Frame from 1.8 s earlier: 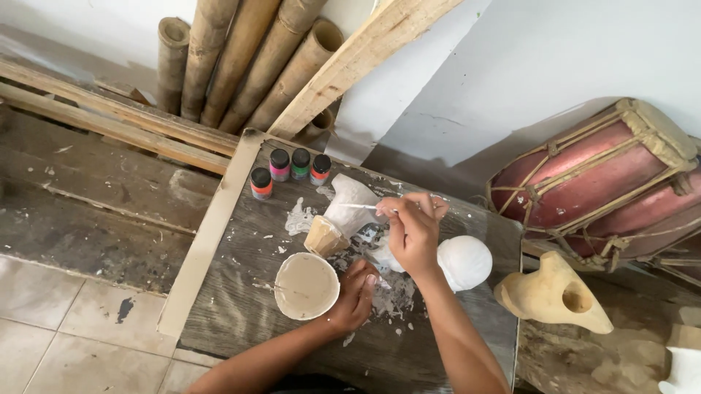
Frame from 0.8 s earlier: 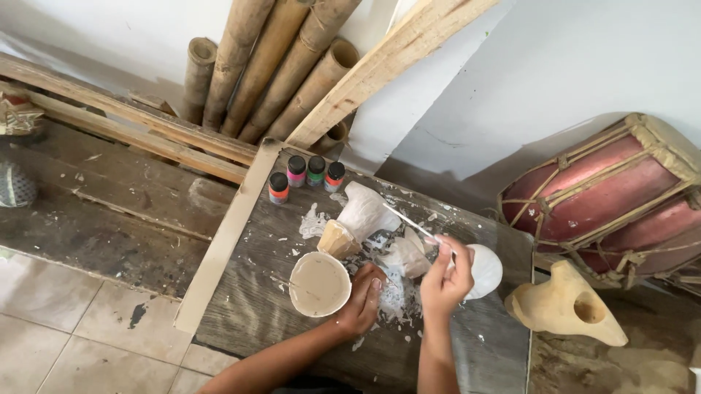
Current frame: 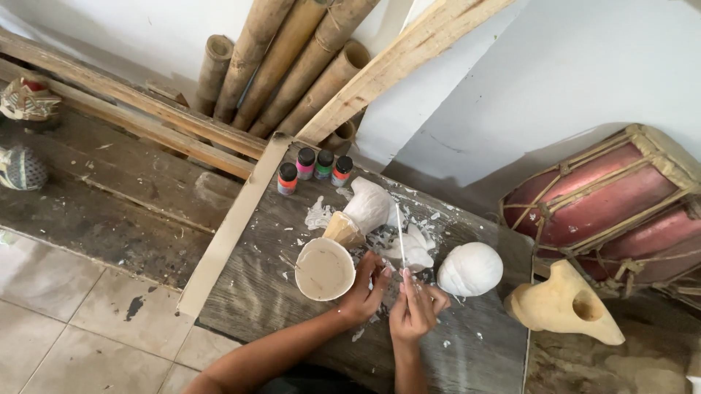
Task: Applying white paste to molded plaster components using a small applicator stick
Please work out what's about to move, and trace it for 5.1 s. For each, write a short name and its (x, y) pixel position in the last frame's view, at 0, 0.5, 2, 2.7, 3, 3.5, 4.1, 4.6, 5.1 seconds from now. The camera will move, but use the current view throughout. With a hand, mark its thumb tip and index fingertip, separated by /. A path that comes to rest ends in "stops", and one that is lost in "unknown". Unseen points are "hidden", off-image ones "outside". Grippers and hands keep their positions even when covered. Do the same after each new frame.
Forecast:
thin white applicator stick: (401, 238) (406, 239) (413, 241) (416, 240) (422, 242) (409, 241) (396, 244) (394, 242) (406, 221)
left hand: (387, 268)/(383, 271) (384, 269)/(380, 269) (396, 276)/(383, 278) (390, 275)/(400, 271) (402, 281)/(401, 283) (399, 281)/(389, 281) (387, 269)/(387, 273) (396, 277)/(389, 284) (394, 273)/(385, 278)
right hand: (404, 284)/(407, 275) (411, 281)/(411, 273) (414, 280)/(417, 271) (418, 280)/(420, 270) (425, 281)/(423, 271) (432, 270)/(427, 262) (420, 265)/(409, 259) (419, 260)/(407, 255) (435, 232)/(424, 231)

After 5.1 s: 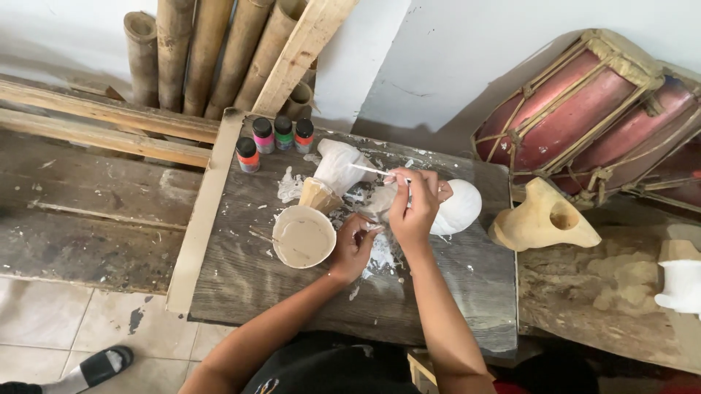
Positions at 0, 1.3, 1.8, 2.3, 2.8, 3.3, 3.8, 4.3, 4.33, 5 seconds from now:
thin white applicator stick: (376, 171) (391, 167) (385, 189) (381, 195) (381, 196) (387, 180) (394, 169) (422, 166) (433, 169) (435, 253)
left hand: (377, 226)/(368, 233) (363, 222)/(363, 237) (357, 221)/(363, 231) (355, 222)/(359, 227) (351, 223)/(357, 227) (353, 223)/(357, 226) (353, 223)/(357, 225) (355, 223)/(357, 223) (356, 223)/(357, 223) (386, 244)/(366, 259)
right hand: (406, 175)/(395, 177) (419, 169)/(411, 168) (412, 191)/(403, 189) (406, 200)/(398, 198) (407, 203)/(398, 200) (413, 185)/(404, 184) (414, 173)/(405, 173) (458, 184)/(450, 179) (471, 189)/(462, 182) (472, 275)/(463, 273)

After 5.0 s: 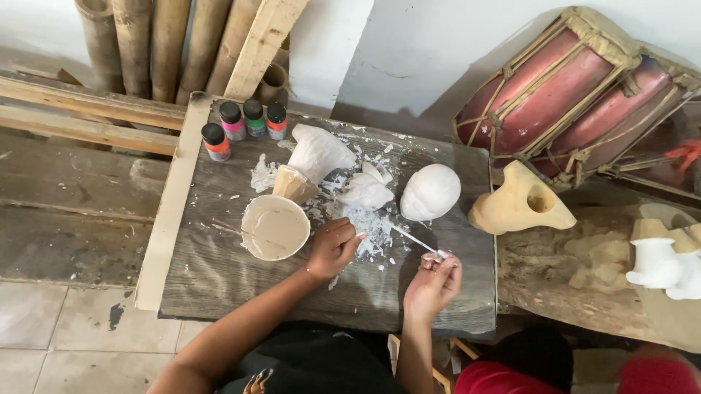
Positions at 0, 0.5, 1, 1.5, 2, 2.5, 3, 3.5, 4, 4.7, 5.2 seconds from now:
thin white applicator stick: (415, 240) (405, 217) (399, 223) (395, 223) (404, 212) (458, 209) (473, 218) (435, 223) (437, 193) (286, 215) (301, 209)
left hand: (364, 232)/(344, 248) (352, 224)/(345, 245) (342, 220)/(348, 226) (340, 217)/(345, 221) (352, 219)/(349, 222) (368, 227)/(368, 232) (369, 231)/(360, 235) (356, 225)/(361, 222) (369, 232)/(354, 237) (352, 206)/(348, 214) (314, 188)/(310, 204)
right hand: (452, 260)/(443, 259) (426, 226)/(415, 223) (419, 229)/(408, 228) (418, 232)/(406, 229) (418, 216)/(408, 213) (493, 232)/(478, 226) (522, 258)/(505, 251) (471, 242)/(459, 235) (476, 213)/(464, 205) (299, 214)/(286, 212) (292, 217)/(285, 225)

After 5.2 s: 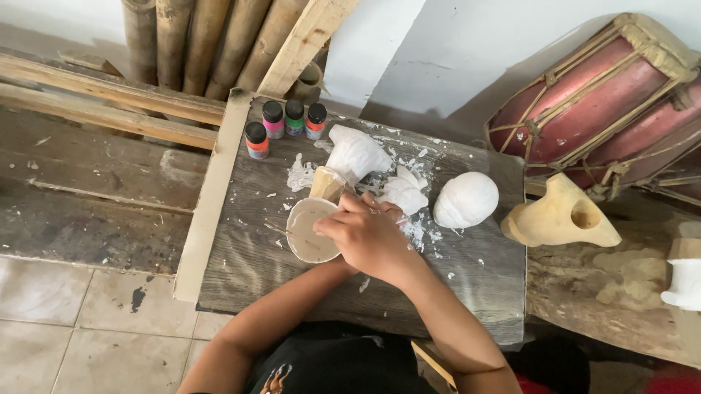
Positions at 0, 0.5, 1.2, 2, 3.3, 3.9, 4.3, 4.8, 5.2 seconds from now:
thin white applicator stick: (346, 219) (360, 214) (445, 214) (443, 211) (447, 215) (442, 204) (449, 199) (455, 210) (451, 213)
left hand: (358, 197)/(352, 213) (404, 230)/(404, 235) (396, 250)/(396, 247) (397, 246)/(400, 243) (394, 245)/(398, 242) stops
right hand: (332, 224)/(324, 231) (400, 204)/(385, 206) (495, 227)/(484, 225) (482, 222)/(471, 218) (485, 229)/(477, 224) (474, 212)/(464, 211) (478, 207)/(468, 207) (486, 221)/(477, 219) (485, 222)/(478, 220)

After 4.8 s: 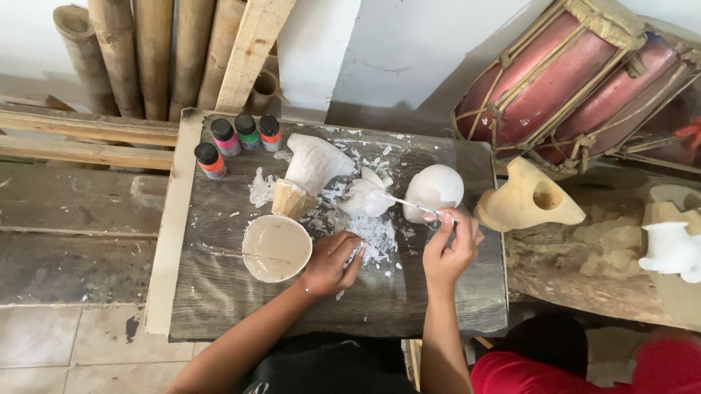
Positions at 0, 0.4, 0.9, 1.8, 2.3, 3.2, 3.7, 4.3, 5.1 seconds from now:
thin white applicator stick: (416, 206) (414, 209) (405, 207) (394, 192) (399, 186) (385, 205) (390, 200) (389, 200) (380, 183)
right hand: (448, 213)/(439, 212) (447, 215)/(440, 213) (440, 212)/(430, 212) (417, 186)/(409, 189) (424, 181)/(416, 187) (410, 195)/(400, 203) (413, 190)/(403, 196) (415, 191)/(407, 198) (397, 177)/(391, 183)

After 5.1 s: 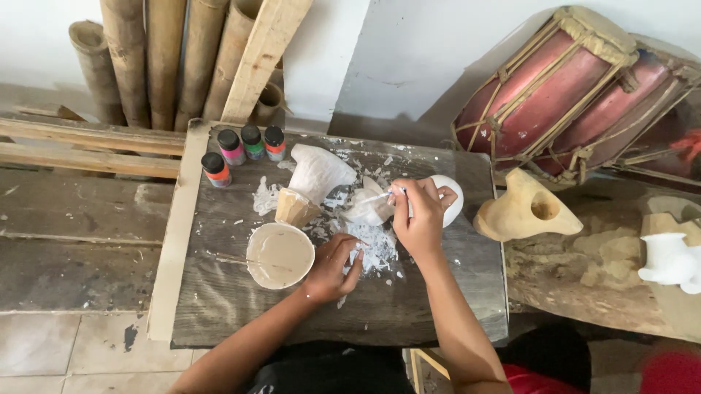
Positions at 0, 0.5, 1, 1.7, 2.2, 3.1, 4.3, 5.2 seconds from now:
thin white applicator stick: (380, 196) (378, 198) (410, 202) (416, 210) (411, 220) (381, 249) (385, 246) (312, 257)
left hand: (361, 256)/(361, 249) (360, 255)/(362, 249) (360, 254)/(361, 249) (358, 257)/(360, 252) (359, 258)/(360, 252) (363, 284)/(359, 281) (363, 274)/(357, 277) (338, 257)/(336, 260)
right hand: (397, 190)/(391, 195) (402, 187)/(396, 193) (436, 196)/(427, 200) (443, 206)/(434, 210) (436, 219)/(427, 222) (398, 257)/(387, 258) (434, 265)/(416, 258) (360, 241)/(344, 240)

